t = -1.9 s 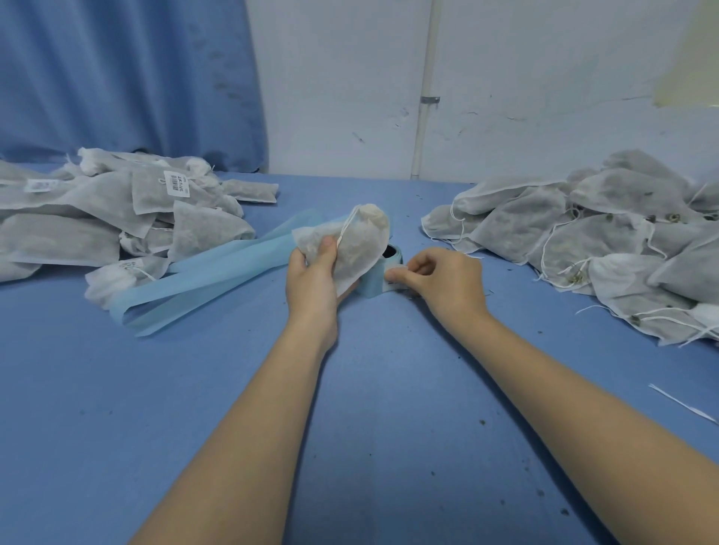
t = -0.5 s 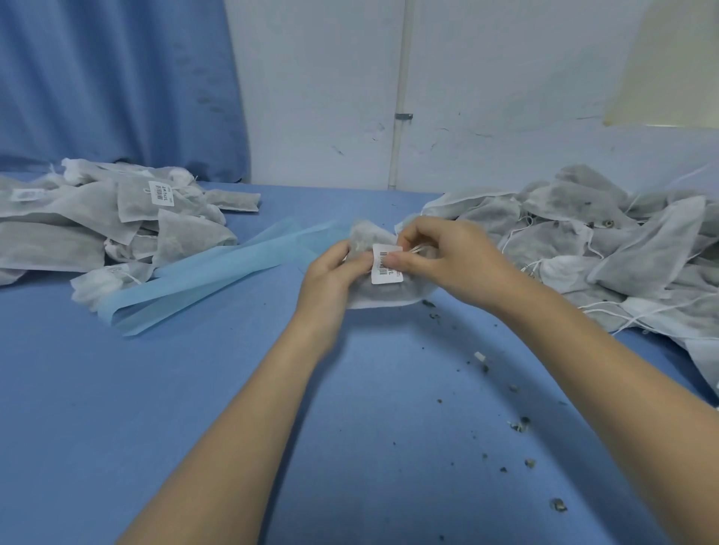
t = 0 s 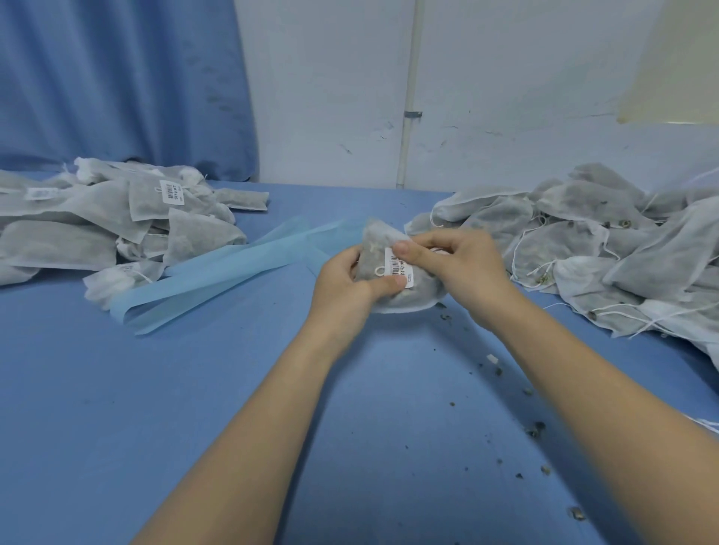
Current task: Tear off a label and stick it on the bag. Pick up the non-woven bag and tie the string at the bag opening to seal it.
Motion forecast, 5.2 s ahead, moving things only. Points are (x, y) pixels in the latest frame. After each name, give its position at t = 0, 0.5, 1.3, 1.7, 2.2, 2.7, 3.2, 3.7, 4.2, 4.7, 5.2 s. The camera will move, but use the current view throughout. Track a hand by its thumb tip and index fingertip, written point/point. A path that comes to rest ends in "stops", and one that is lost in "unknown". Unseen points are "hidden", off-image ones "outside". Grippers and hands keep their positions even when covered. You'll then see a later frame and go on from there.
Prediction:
white non-woven drawstring bag: (395, 275) (361, 258) hidden hidden hidden hidden hidden hidden hidden hidden hidden
white non-woven drawstring bag: (672, 254) (672, 254) (672, 254) (672, 254) (698, 235) (526, 305) (401, 313) (388, 312) (389, 325) (382, 332) (379, 327)
white barcode label: (398, 267) (356, 254) hidden hidden hidden hidden hidden hidden hidden hidden hidden
left hand: (411, 280)/(399, 259) (347, 222)/(345, 247) (423, 239)/(440, 280) (559, 308)/(570, 317) (630, 264)/(632, 278) (505, 271)/(510, 281) (536, 328)/(519, 249) (507, 284)/(505, 294) (510, 281)/(513, 291) (485, 280)/(499, 301) (496, 287)/(513, 308)
right hand: (393, 242)/(393, 246) (359, 272)/(387, 245) (391, 220)/(385, 210) (572, 258)/(572, 242) (668, 258)/(672, 237) (577, 265)/(559, 295) (507, 284)/(511, 308) (533, 270)/(542, 314) (516, 308)/(495, 265) (494, 303)/(497, 294) (499, 296)/(513, 309)

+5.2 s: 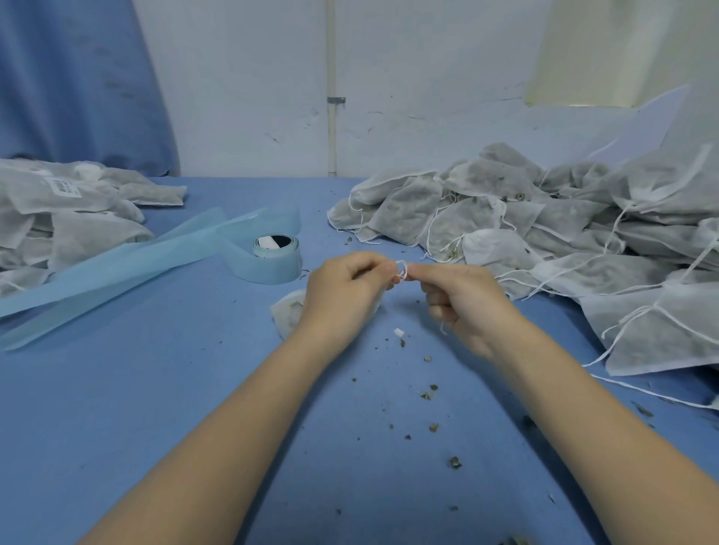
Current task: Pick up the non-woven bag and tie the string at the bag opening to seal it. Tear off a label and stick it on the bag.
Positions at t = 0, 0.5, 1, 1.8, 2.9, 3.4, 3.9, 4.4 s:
white non-woven drawstring bag: (291, 314) (287, 310) (295, 314) (294, 311) (413, 295) (380, 284) (261, 236) (248, 227)
left hand: (393, 262)/(404, 281) (393, 271)/(396, 281) (393, 275)/(408, 257) (386, 243)/(392, 250) (410, 274)/(409, 283) (387, 262)/(381, 275) (239, 225)/(244, 233) (226, 217)/(233, 225)
right hand: (397, 271)/(411, 283) (399, 284)/(398, 283) (406, 279)/(402, 280) (398, 255)/(395, 263) (444, 229)/(453, 236) (387, 271)/(387, 265) (331, 249)/(328, 234) (272, 268)/(285, 241)

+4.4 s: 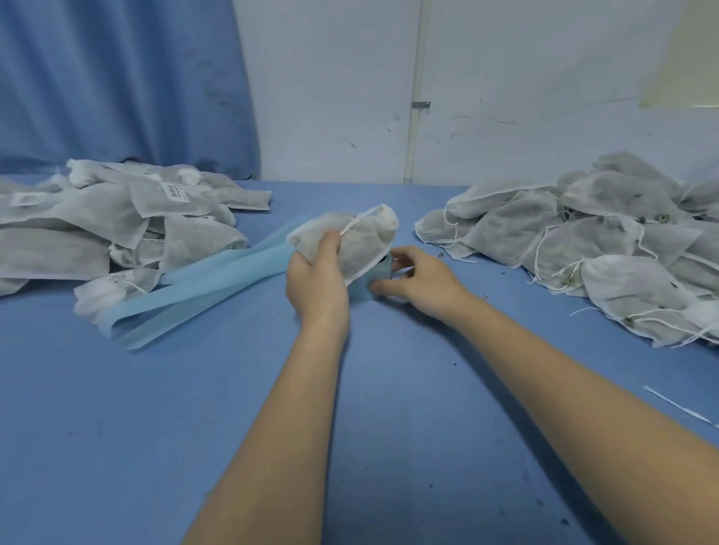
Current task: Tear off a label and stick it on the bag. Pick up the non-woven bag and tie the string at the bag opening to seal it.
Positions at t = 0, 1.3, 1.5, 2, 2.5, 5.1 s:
white non-woven drawstring bag: (352, 242) (361, 244) (380, 250) (427, 279) (448, 289) hidden
white non-woven drawstring bag: (629, 292) (629, 292) (629, 292) (629, 292) (629, 292) (522, 313)
label roll with blue backing strip: (374, 276) (359, 270) stops
white barcode label: hidden (380, 315) (412, 282) (441, 279) (459, 295) hidden
left hand: (332, 230)/(335, 239) (340, 232)/(341, 231) (373, 232)/(365, 235) (428, 262)/(423, 261) (456, 304)/(451, 276) unknown
right hand: (368, 284)/(379, 256) (382, 320)/(386, 313) (420, 284)/(423, 281) (438, 277)/(443, 266) (446, 264)/(444, 262) (580, 273)/(552, 260)

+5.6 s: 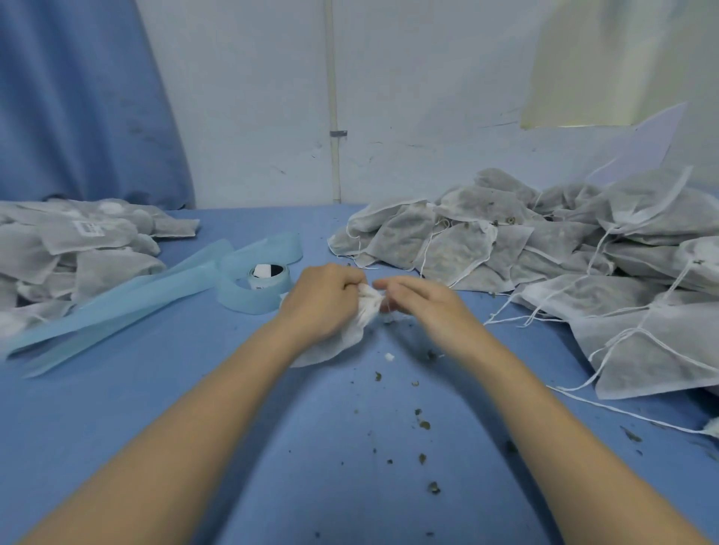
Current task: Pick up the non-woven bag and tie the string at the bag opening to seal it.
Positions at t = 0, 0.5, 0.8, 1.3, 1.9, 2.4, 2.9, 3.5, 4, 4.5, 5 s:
white non-woven drawstring bag: (340, 331) (293, 336) (356, 299) hidden hidden hidden (277, 340) (269, 352) (272, 354) (272, 355) (370, 375)
left hand: (340, 283)/(351, 302) (398, 314)/(397, 298) (375, 288)/(372, 299) (363, 272)/(364, 273) (373, 279)/(373, 293) (349, 277)/(360, 294) (367, 286)/(364, 296) (353, 290)/(355, 303) (368, 294)/(371, 285) (367, 283)/(372, 286) (339, 277)/(346, 284)
right hand: (385, 289)/(368, 292) (396, 282)/(387, 296) (438, 307)/(433, 312) (375, 270)/(376, 298) (380, 299)/(358, 266) (368, 292)/(377, 293) (372, 297)/(390, 310) (370, 304)/(369, 309) (381, 295)/(378, 299) (369, 285)/(362, 292) (362, 284)/(363, 288)

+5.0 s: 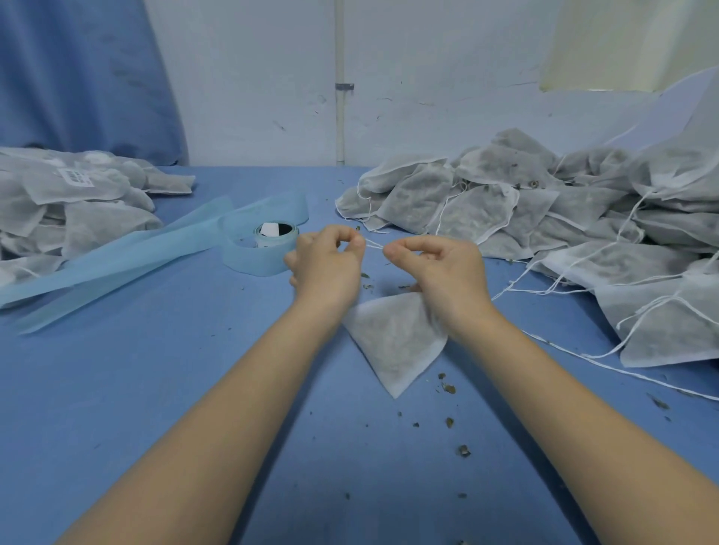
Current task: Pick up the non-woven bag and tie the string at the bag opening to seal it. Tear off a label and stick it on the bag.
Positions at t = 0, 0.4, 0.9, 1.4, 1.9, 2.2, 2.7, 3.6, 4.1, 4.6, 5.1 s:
white non-woven drawstring bag: (395, 337) (419, 288) (396, 270) (275, 219) (267, 218) (278, 224) (279, 227) (283, 227) (281, 225) (335, 227) (338, 227)
white barcode label: hidden hidden hidden hidden hidden hidden (298, 254) (301, 251) (260, 278) (306, 212) (317, 215)
left hand: (356, 236)/(365, 243) (407, 266)/(424, 274) (390, 255)/(397, 263) (236, 214)/(237, 213) (218, 209)/(217, 209) (235, 213)/(234, 212) (236, 220)/(239, 219) (238, 219)/(241, 222) (233, 212)/(237, 216) (300, 207)/(301, 198) (323, 235)/(317, 207)
right hand: (383, 243)/(386, 247) (455, 220)/(463, 232) (391, 255)/(395, 255) (310, 246)/(313, 219) (250, 258)/(285, 232) (274, 266)/(302, 227) (289, 253)/(300, 245) (289, 252)/(308, 247) (255, 287)/(273, 285) (296, 206)/(306, 202) (297, 186)/(308, 186)

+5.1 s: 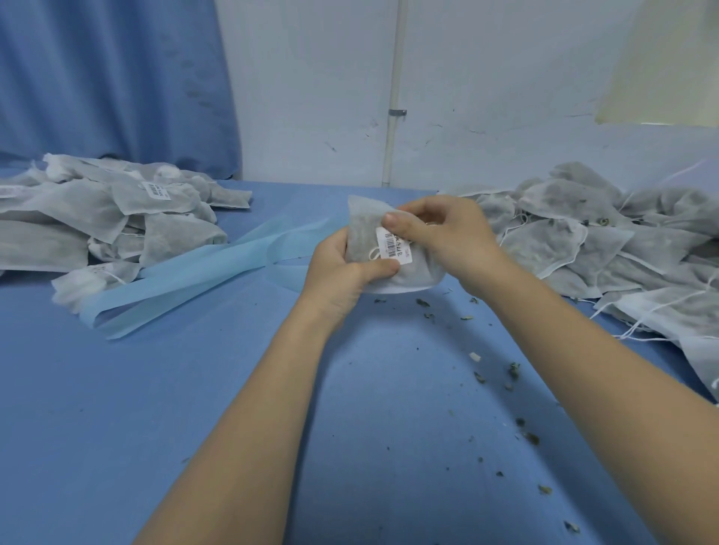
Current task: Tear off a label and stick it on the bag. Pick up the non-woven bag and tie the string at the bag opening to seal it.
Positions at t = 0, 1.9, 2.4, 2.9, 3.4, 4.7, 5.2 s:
white non-woven drawstring bag: (388, 249) (239, 199) stops
white non-woven drawstring bag: (544, 245) (544, 245) (546, 235) (464, 304) (406, 300) (382, 314) hidden
right hand: (378, 215)/(389, 216) (573, 268)/(565, 244) (566, 264)/(555, 249) (517, 270)/(502, 275) (480, 279)/(483, 306) (457, 279)/(458, 295) (493, 278)/(498, 312)

